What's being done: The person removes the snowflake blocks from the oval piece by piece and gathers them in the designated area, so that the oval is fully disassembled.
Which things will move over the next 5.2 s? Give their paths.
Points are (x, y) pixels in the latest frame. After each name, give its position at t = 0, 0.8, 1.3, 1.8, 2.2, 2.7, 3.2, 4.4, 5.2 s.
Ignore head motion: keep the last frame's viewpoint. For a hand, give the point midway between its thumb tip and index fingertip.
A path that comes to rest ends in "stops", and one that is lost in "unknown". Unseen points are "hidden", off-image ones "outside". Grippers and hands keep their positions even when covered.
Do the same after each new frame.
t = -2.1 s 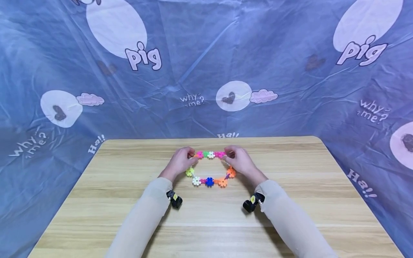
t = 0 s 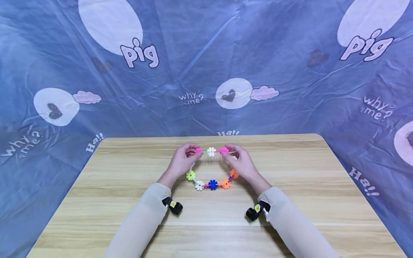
bright pink snowflake block: (224, 150) (227, 152) (222, 153) (221, 154) (219, 154) (218, 155) (219, 157) stops
left hand: (204, 152) (206, 154) (211, 155) (213, 156) (216, 156) (216, 156) (218, 158) (218, 161) (216, 163)
right hand: (228, 150) (222, 154) (222, 155) (223, 156) (221, 157) (222, 158) (223, 158) stops

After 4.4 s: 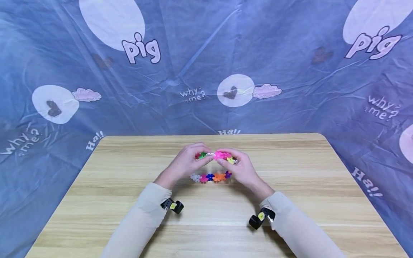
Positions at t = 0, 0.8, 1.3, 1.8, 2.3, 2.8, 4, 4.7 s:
left hand: (217, 158) (216, 159) (216, 158) (215, 158) (214, 156) (212, 150) (208, 145) (211, 150)

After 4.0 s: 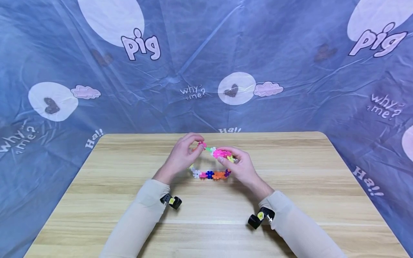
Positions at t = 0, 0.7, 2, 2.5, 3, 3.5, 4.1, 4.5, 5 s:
left hand: (208, 144) (212, 149) (215, 157) (214, 154) (216, 152) (218, 154) stops

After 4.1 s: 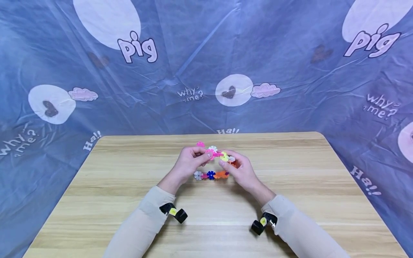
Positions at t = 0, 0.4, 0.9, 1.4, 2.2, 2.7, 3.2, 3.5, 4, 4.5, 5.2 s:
bright pink snowflake block: (211, 153) (210, 153) (209, 152) (209, 154) (195, 151) (181, 151) (169, 153) (165, 156) (164, 160) stops
left hand: (216, 157) (215, 157) (215, 157) (216, 155) (199, 151) (185, 151) (172, 153) (168, 156) (167, 161) (168, 161) (168, 158)

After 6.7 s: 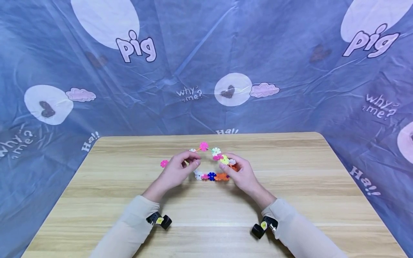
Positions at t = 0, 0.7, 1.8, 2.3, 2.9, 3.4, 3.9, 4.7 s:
oval ring of colorful snowflake blocks: (212, 176) (211, 176) (207, 187) (208, 187) (214, 185) (217, 184) stops
dark pink snowflake block: (217, 157) (212, 161) (210, 159) (210, 159) (210, 157) (208, 157) (206, 158) (200, 156)
left hand: (204, 162) (214, 166) (213, 164) (212, 162) (213, 161) (215, 161) (212, 163) (205, 159)

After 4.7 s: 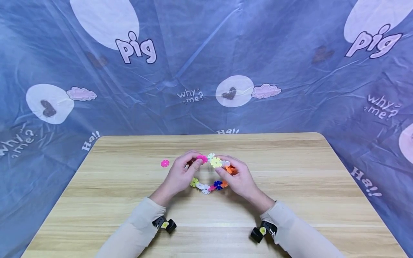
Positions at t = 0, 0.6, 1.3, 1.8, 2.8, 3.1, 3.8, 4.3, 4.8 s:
dark pink snowflake block: (202, 159) (188, 157) (174, 154) (175, 157) (176, 161) (176, 161) (177, 160) hidden hidden
left hand: (208, 162) (192, 159) (177, 157) (177, 159) (178, 162) (177, 162) (178, 157) (186, 153) (202, 162)

